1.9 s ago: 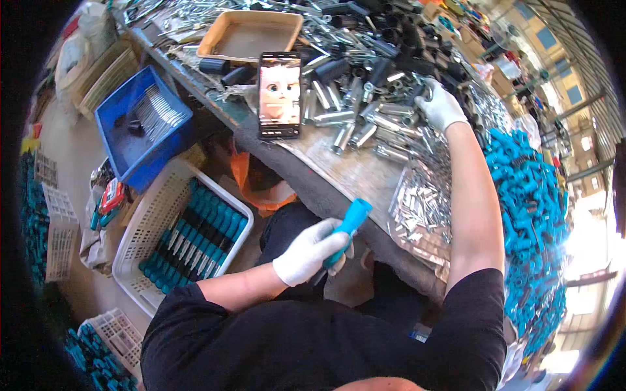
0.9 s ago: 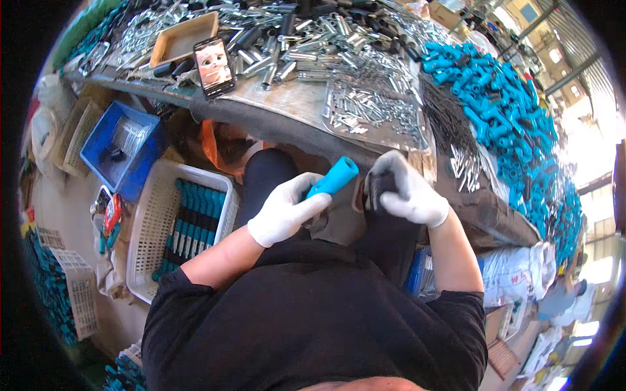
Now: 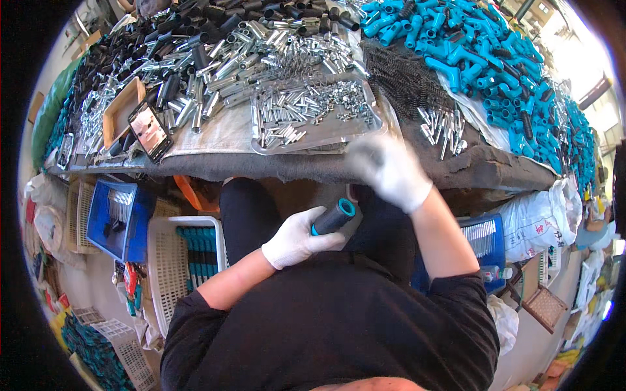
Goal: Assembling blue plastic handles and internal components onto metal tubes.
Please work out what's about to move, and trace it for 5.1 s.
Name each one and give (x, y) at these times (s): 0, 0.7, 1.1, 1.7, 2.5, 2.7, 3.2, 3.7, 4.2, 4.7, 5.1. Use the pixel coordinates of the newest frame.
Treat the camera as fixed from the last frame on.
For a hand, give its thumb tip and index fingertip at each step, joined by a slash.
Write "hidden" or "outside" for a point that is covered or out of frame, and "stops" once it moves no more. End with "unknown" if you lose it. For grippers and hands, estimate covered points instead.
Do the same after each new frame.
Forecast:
blue plastic tube body with metal barrel: (321, 227) (317, 218) (316, 231) (344, 229) (356, 212) (346, 212) (328, 243) (316, 261) (300, 252) (295, 256) (293, 252)
black grip sleeve: (334, 217) (327, 209) (329, 223) (354, 224) (373, 201) (363, 200) (348, 232) (338, 253) (318, 243) (313, 249) (310, 241)
black coil spring: hidden (416, 96) (411, 133) (392, 214) (398, 183) (390, 180) (378, 214) (364, 245) (341, 236) hidden hidden
blue pistol-grip handle: hidden hidden hidden hidden (530, 144) (523, 137) (422, 186) (411, 220) (381, 209) (356, 230) (361, 223)
left hand: (342, 240)/(337, 226) (336, 229)/(330, 218) (339, 243)/(333, 225) (362, 243)/(362, 227) (380, 221)/(369, 209) (374, 222)/(363, 214) (354, 256)/(345, 239) (338, 280)/(331, 266) (321, 264)/(311, 248) (315, 271)/(306, 256) (313, 265)/(308, 249)
right hand: (358, 159)/(360, 144) (412, 95)/(415, 92) (358, 204)/(360, 200) (392, 214)/(377, 196) (533, 151)/(542, 137) (521, 141)/(530, 130) (430, 207)/(430, 166) (421, 232)/(414, 193) (399, 226)/(387, 185) (376, 242)/(354, 215) (349, 237)/(328, 198)

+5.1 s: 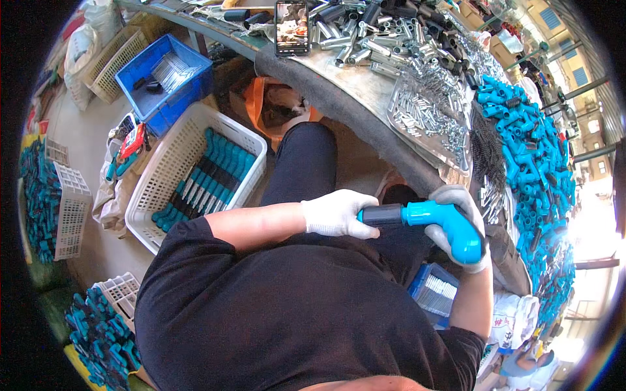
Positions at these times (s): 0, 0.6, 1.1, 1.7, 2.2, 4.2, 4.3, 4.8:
blue plastic tube body with metal barrel: (360, 216) (357, 212) (360, 212) (353, 200) (365, 233) (385, 173) (367, 131) (365, 98)
black grip sleeve: (382, 215) (378, 211) (381, 210) (371, 199) (384, 236) (418, 195) (397, 167) (364, 130)
blue pistol-grip handle: (449, 221) (436, 207) (447, 209) (428, 198) (447, 236) (440, 211) (416, 201) (360, 160)
left hand: (377, 235)/(371, 221) (372, 228)/(367, 211) (376, 230)/(371, 215) (367, 223)/(366, 209) (370, 242)/(373, 230) (391, 166)/(404, 148) (390, 132)/(397, 120) (371, 80)/(378, 96)
right hand: (429, 227)/(440, 191) (432, 225)/(443, 185) (450, 207)/(445, 192) (465, 238)/(441, 215) (468, 186)/(450, 174) (412, 221)/(418, 209) (402, 215)/(401, 199) (465, 109)/(466, 107)

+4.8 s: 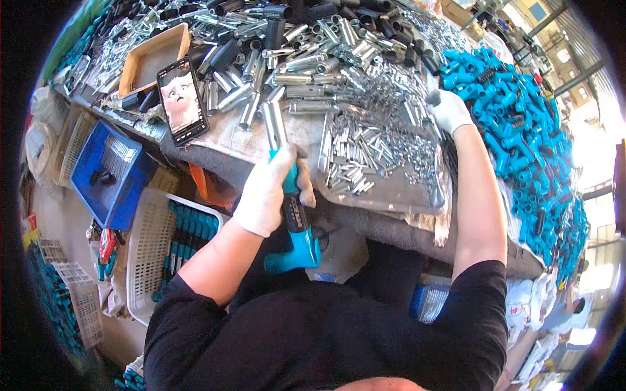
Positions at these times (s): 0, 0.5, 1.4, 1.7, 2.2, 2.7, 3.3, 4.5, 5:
blue plastic tube body with metal barrel: (286, 169) (298, 175) (327, 319) (328, 312) (334, 307) (343, 315) (340, 307) (357, 306) (279, 223)
black grip sleeve: (294, 212) (295, 217) hidden hidden hidden hidden hidden hidden (309, 247)
blue pistol-grip handle: (297, 254) (281, 254) (195, 316) (199, 307) (204, 302) (215, 302) (216, 298) (238, 300) (332, 281)
small metal nozzle insert: hidden (444, 103) (408, 315) (391, 323) (393, 310) (395, 318) (398, 311) (425, 302) (217, 177)
left hand: (286, 144)/(304, 155) (298, 146)/(321, 158) (347, 338)/(342, 309) (346, 330)/(343, 299) (351, 326)/(342, 301) (359, 334)/(350, 311) (357, 328)/(348, 305) (376, 322)/(375, 296) (259, 211)/(269, 204)
right hand: (431, 108)/(433, 103) (435, 109)/(437, 102) (382, 320)/(388, 308) (378, 323)/(382, 314) (385, 312)/(387, 299) (393, 318)/(393, 305) (388, 316)/(390, 302) (408, 306)/(408, 288) (341, 286)/(347, 246)

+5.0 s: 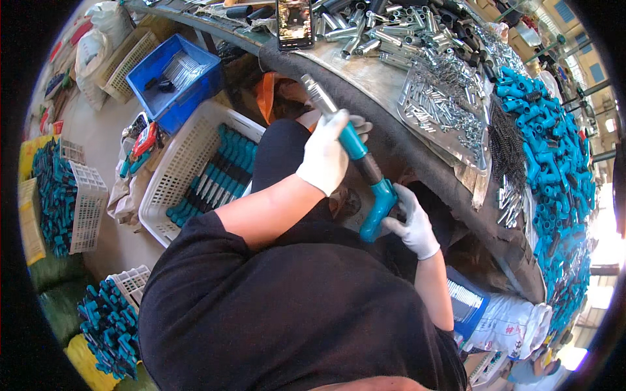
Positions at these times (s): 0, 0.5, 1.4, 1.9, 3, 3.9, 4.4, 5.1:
blue plastic tube body with metal barrel: (349, 140) (369, 174) hidden hidden (385, 199) (237, 189) (200, 177) hidden
black grip sleeve: (369, 169) (382, 183) hidden hidden (412, 212) (249, 178) (203, 168) hidden
blue pistol-grip handle: (379, 208) (404, 195) hidden hidden (446, 224) (281, 163) (214, 147) (219, 153)
left hand: (342, 115)/(350, 116) (351, 168)/(354, 164) (380, 227)/(402, 195) (378, 225)/(398, 206) (362, 184)/(362, 183) (247, 194)/(242, 180) (199, 181)/(196, 179) (222, 157)/(218, 160)
right hand: (382, 222)/(394, 189) (398, 204)/(407, 194) (375, 207)/(378, 201) (370, 206)/(372, 197) (434, 236)/(435, 211) (298, 142)/(299, 129) (355, 104)/(348, 66) (361, 106)/(367, 72)

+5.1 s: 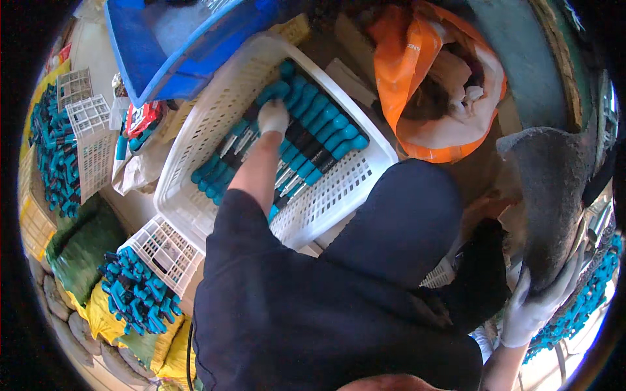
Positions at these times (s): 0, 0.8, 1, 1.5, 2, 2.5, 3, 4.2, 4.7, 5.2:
blue pistol-grip handle: (274, 92) (289, 75) (292, 74) (287, 74) (287, 74) (277, 69) (281, 72) (276, 80) stops
left hand: (278, 100)/(270, 100) (300, 81)/(279, 77) (297, 81)/(279, 76) (273, 77)/(269, 80) (283, 74)/(276, 74) (289, 76)/(272, 74) (287, 72)/(289, 76) (338, 132)/(328, 115) (324, 117)/(325, 111) (295, 94)/(281, 82)

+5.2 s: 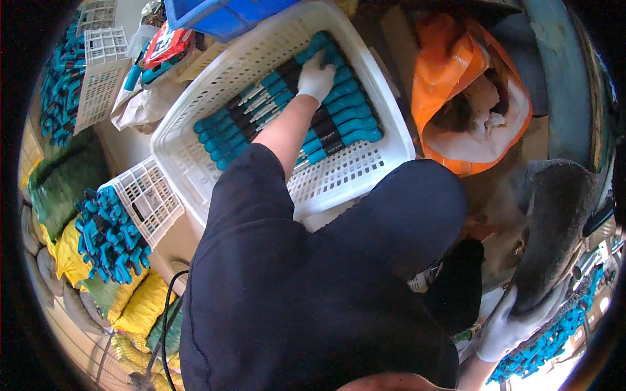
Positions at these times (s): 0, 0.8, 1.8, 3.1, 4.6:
left hand: (324, 68)/(312, 52) (243, 104)/(244, 104) (313, 144)/(310, 135) (545, 310)/(549, 301) (550, 315)/(557, 312)
right hand: (524, 282)/(564, 278) (523, 286)/(562, 282) (524, 271)/(568, 264) (586, 280)/(592, 269) unknown

